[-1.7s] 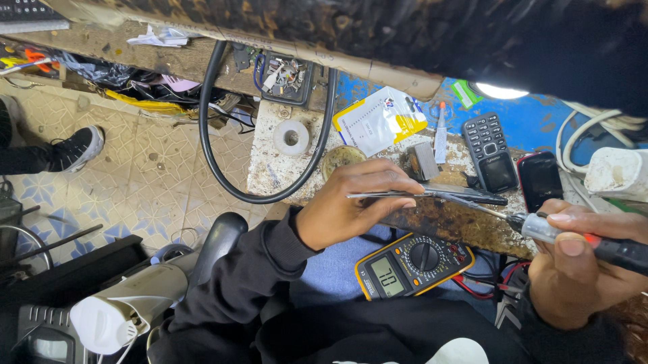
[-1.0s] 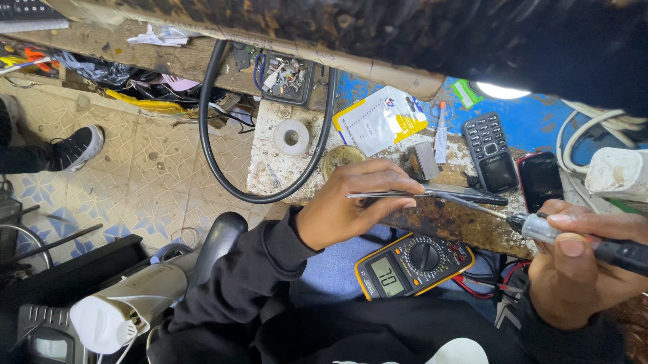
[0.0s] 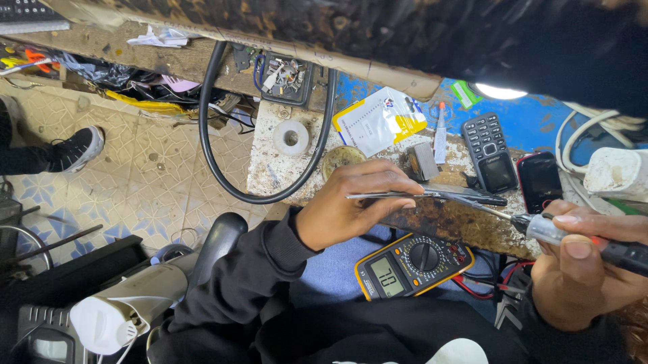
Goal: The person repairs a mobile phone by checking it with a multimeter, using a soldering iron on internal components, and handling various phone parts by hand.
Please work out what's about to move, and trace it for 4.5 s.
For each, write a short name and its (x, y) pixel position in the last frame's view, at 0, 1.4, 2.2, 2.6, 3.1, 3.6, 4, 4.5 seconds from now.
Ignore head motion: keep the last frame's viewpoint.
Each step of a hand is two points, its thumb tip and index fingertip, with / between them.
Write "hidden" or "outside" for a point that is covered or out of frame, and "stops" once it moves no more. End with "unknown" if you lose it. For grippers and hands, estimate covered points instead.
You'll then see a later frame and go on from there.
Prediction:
soldering iron with black and grey handle: (546, 230) (547, 230) (474, 187) (475, 187) (474, 189) (473, 188) (473, 188) (501, 192)
right hand: (578, 239)/(575, 231) (580, 239)/(576, 233) (471, 211)/(462, 197) (462, 210)/(466, 198) (462, 212)/(464, 199) (462, 210)/(464, 197) (462, 209)/(464, 197) (488, 221)/(494, 206)

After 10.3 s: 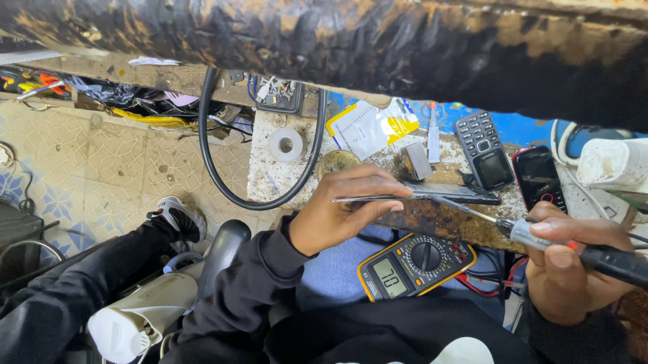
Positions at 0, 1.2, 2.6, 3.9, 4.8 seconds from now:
soldering iron with black and grey handle: (530, 234) (527, 236) (527, 239) hidden (500, 228)
opened black smartphone: (430, 192) (430, 193) (429, 193) (446, 212) (431, 205)
metal tweezers: (376, 198) (375, 199) (375, 199) (380, 211) (375, 205)
left hand: (399, 206)/(411, 196) (399, 206)/(410, 195) (399, 206)/(411, 196) (413, 220)/(424, 212) (402, 214)/(414, 204)

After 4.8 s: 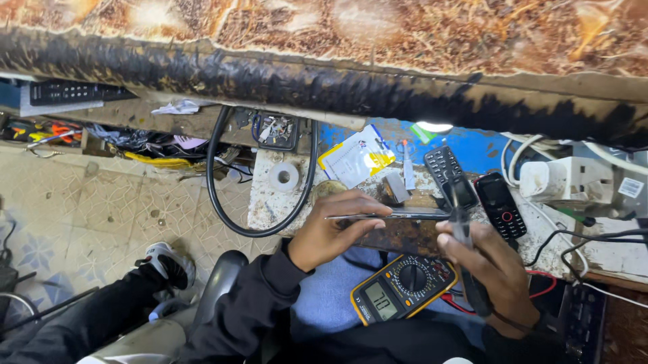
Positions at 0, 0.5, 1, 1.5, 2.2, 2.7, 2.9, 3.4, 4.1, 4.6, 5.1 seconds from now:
soldering iron with black and grey handle: (461, 231) (448, 204) (463, 217) (433, 266) (438, 267) (468, 235) (453, 223) (464, 222) (453, 212) (450, 212) (449, 206)
opened black smartphone: (405, 213) (399, 213) (408, 237) (391, 320) (378, 243) (404, 231) (396, 223) (405, 223) (401, 213) (406, 213) (409, 211)
metal tweezers: (360, 216) (356, 217) (330, 207) (363, 272) (331, 258) (314, 270) (317, 265) (353, 269) (372, 255) (381, 245) (384, 240)
left hand: (382, 222)/(391, 213) (380, 223)/(388, 214) (359, 207)/(376, 201) (391, 283)/(372, 279) (354, 231)/(338, 247) (318, 250)/(324, 232) (315, 270)/(313, 223) (376, 252)/(388, 239) (402, 238)/(400, 232) (409, 235)/(407, 229) (412, 230)/(410, 224)
right hand: (447, 261)/(443, 240) (440, 230)/(432, 211) (453, 237)/(450, 230) (437, 303)/(424, 284) (397, 293)/(425, 282) (443, 247)/(460, 248) (434, 236)/(447, 236) (446, 236)/(458, 234) (436, 224)/(445, 225) (435, 223)/(441, 226) (439, 221)/(442, 217)

